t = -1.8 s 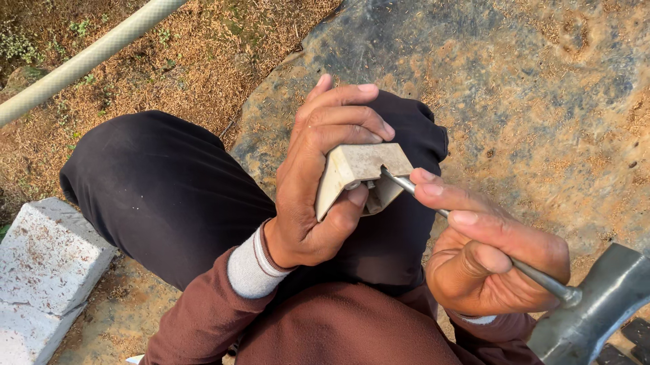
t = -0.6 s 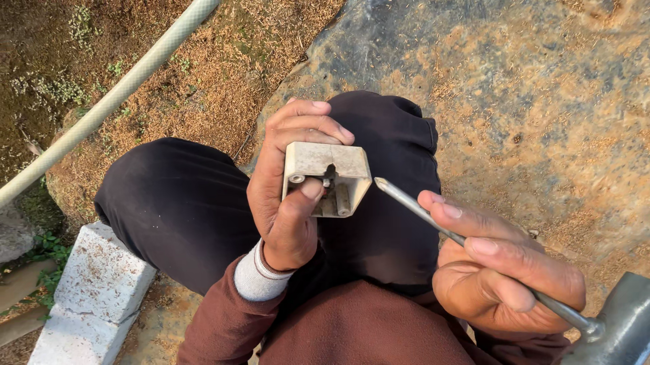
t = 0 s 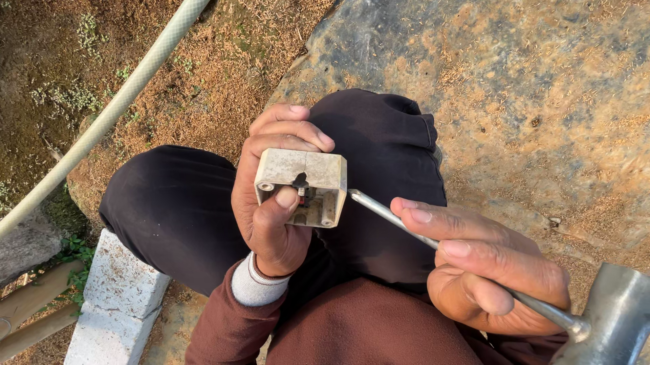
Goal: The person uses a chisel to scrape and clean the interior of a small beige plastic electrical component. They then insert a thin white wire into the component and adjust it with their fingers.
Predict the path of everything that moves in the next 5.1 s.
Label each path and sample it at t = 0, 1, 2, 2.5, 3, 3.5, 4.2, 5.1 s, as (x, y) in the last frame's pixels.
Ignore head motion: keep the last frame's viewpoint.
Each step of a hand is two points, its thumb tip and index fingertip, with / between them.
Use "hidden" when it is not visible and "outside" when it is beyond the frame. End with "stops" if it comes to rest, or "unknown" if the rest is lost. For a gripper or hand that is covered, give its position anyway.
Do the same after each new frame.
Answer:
beige plastic electrical housing: (302, 187) (348, 170) (354, 183) (333, 184) (329, 189) (326, 188) (328, 189) (332, 191)
metal T-shaped socket wrench with chisel tip: (503, 288) (504, 266) (502, 292) (483, 301) (481, 273) (479, 263) (490, 251) (487, 255)
left hand: (291, 193)/(312, 159) (349, 181)/(344, 139) (353, 197)/(346, 150) (326, 194)/(321, 149) (321, 197)/(318, 151) (321, 197)/(317, 150) (326, 202)/(321, 151) (331, 199)/(322, 157)
right hand: (485, 278)/(471, 240) (449, 247)/(458, 228) (438, 249)/(464, 230) (442, 265)/(473, 247) (437, 259)/(462, 226) (452, 255)/(459, 214) (464, 242)/(469, 209) (448, 240)/(457, 210)

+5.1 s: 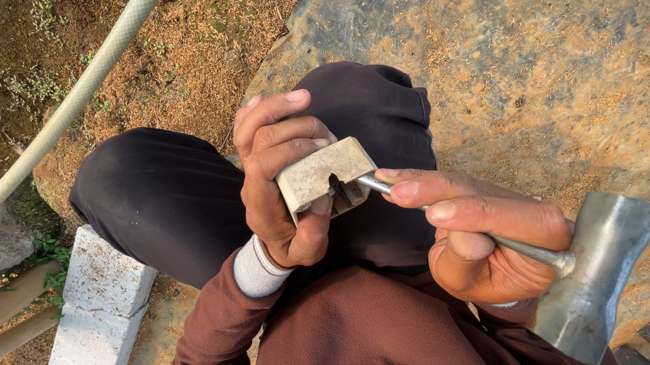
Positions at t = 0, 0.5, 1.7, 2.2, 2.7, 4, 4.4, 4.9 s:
beige plastic electrical housing: (326, 178) (322, 176) (304, 178) (293, 175) (297, 171) (289, 150) (290, 150) (260, 228)
metal T-shaped socket wrench with chisel tip: (496, 238) (486, 241) (499, 270) (494, 263) (477, 242) (486, 238) (502, 205) (398, 196)
left hand: (325, 187)/(315, 142) (321, 185)/(308, 140) (300, 187)/(291, 141) (290, 183)/(287, 140) (295, 185)/(285, 135) (283, 164)/(248, 111) (276, 169)/(250, 107) (225, 193)/(238, 156)
right hand: (455, 225)/(461, 193) (444, 234)/(449, 201) (440, 255)/(469, 226) (446, 267)/(464, 226) (441, 233)/(450, 206) (428, 227)/(460, 191) (501, 201)/(494, 174) (339, 235)/(339, 167)

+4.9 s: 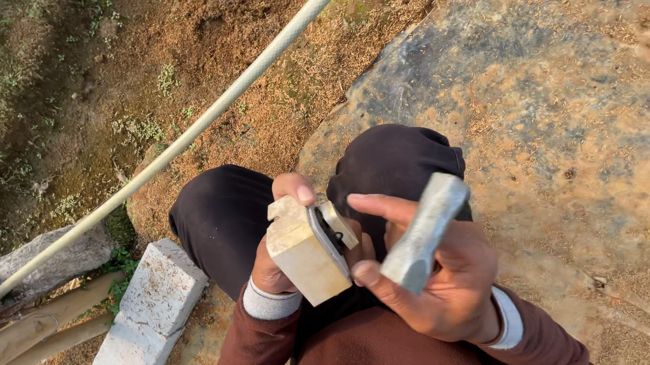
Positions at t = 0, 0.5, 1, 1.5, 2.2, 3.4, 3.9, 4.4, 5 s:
beige plastic electrical housing: (310, 249) (315, 251) (383, 197) (377, 164) (386, 167) (405, 154) (413, 154) (414, 155) (413, 163)
metal T-shaped socket wrench with chisel tip: (425, 235) (415, 300) (598, 257) (528, 246) (574, 243) (550, 227) (554, 252) (566, 242) (571, 267)
left hand: (289, 218)/(301, 192) (306, 239)/(303, 197) (372, 212)/(364, 165) (367, 187)/(349, 133) (374, 191)/(360, 133) (395, 175)/(391, 111) (394, 174)/(400, 108) (387, 171)/(398, 108) (390, 181)/(401, 123)
right hand: (373, 261)/(378, 207) (343, 292)/(376, 221) (641, 271)/(607, 233) (611, 293)/(560, 200) (562, 258)/(560, 197) (516, 245)/(525, 181) (503, 237)/(522, 195) (518, 230)/(522, 186) (520, 242)/(520, 207)

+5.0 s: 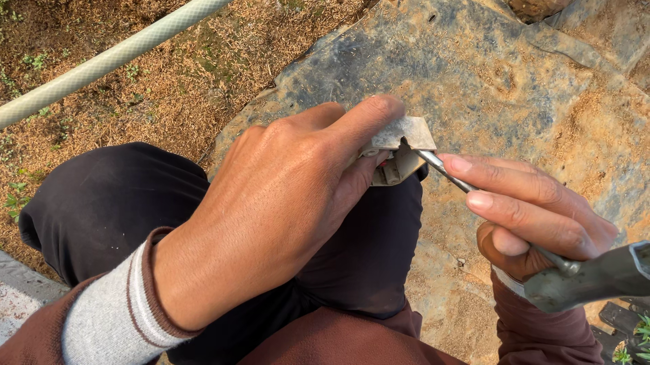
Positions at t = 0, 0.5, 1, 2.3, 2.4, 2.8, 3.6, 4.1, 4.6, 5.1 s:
beige plastic electrical housing: (402, 148) (399, 149) (399, 148) (376, 146) (383, 146) (400, 144) (396, 142) (392, 144) (385, 142) (356, 150)
metal T-shaped socket wrench with chisel tip: (528, 243) (530, 230) (532, 233) (534, 267) (528, 270) (499, 258) (463, 290) (461, 301) (449, 295) (555, 304)
left hand: (375, 166)/(394, 106) (371, 160)/(391, 101) (352, 180)/(384, 99) (357, 155)/(375, 99) (362, 157)/(377, 100) (368, 167)/(386, 104) (354, 173)/(379, 111) (349, 175)/(378, 113) (348, 173)/(371, 114) (329, 170)/(344, 111)
right hand: (487, 224)/(484, 195) (480, 207)/(484, 185) (472, 210)/(484, 184) (497, 253)/(494, 216) (488, 254)/(489, 220) (461, 250)/(467, 209) (391, 249)/(424, 225) (378, 248)/(423, 223) (369, 242)/(411, 220) (460, 267)/(477, 232)

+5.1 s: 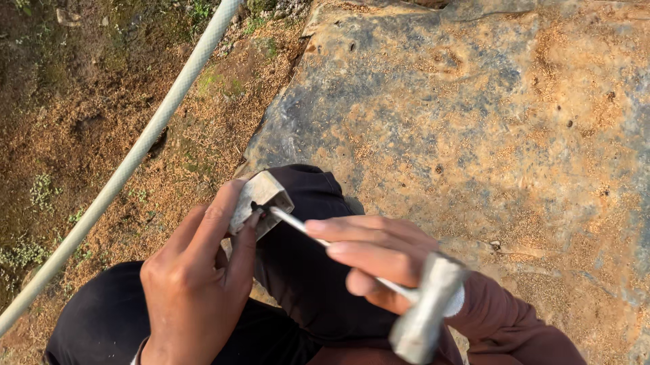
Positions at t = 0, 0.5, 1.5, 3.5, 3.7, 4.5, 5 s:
beige plastic electrical housing: (261, 203) (211, 239) (294, 85) (291, 60) (314, 21) (306, 52) (311, 53)
metal T-shaped socket wrench with chisel tip: (381, 280) (404, 177) hidden (390, 116) (390, 116) hidden hidden
left hand: (248, 226)/(233, 180) (192, 251)/(178, 223) (276, 86)/(283, 68) (299, 67)/(282, 52) (313, 32)/(301, 13) (312, 70)/(289, 32) (308, 71)/(295, 36)
right hand: (345, 271)/(346, 236) (403, 180)/(408, 185) (353, 124)/(352, 120) outside (399, 5)/outside (359, 66)/(334, 33) (360, 66)/(339, 39)

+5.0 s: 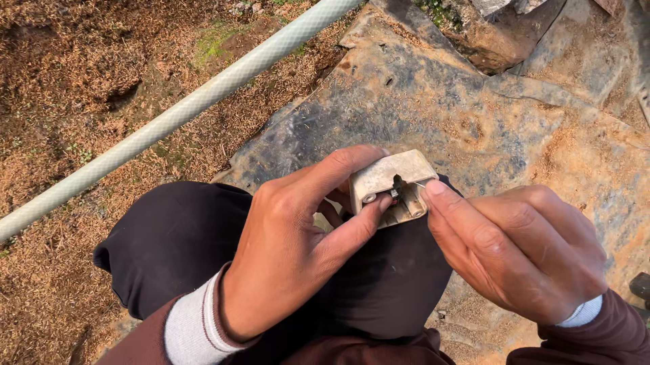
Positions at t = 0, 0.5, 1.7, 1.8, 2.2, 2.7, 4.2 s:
thin white wire: (419, 186) hidden hidden hidden hidden hidden (445, 212)
left hand: (381, 206)/(380, 154) (389, 207)/(389, 152) (391, 212)/(398, 156) (389, 207)/(391, 152) (388, 204)/(398, 153) (395, 207)/(407, 150) (379, 199)/(380, 151)
right hand: (436, 206)/(435, 186) (465, 213)/(429, 183) (454, 199)/(424, 182) (452, 199)/(428, 180) (474, 200)/(442, 180) (455, 215)/(430, 183) (460, 223)/(446, 202)

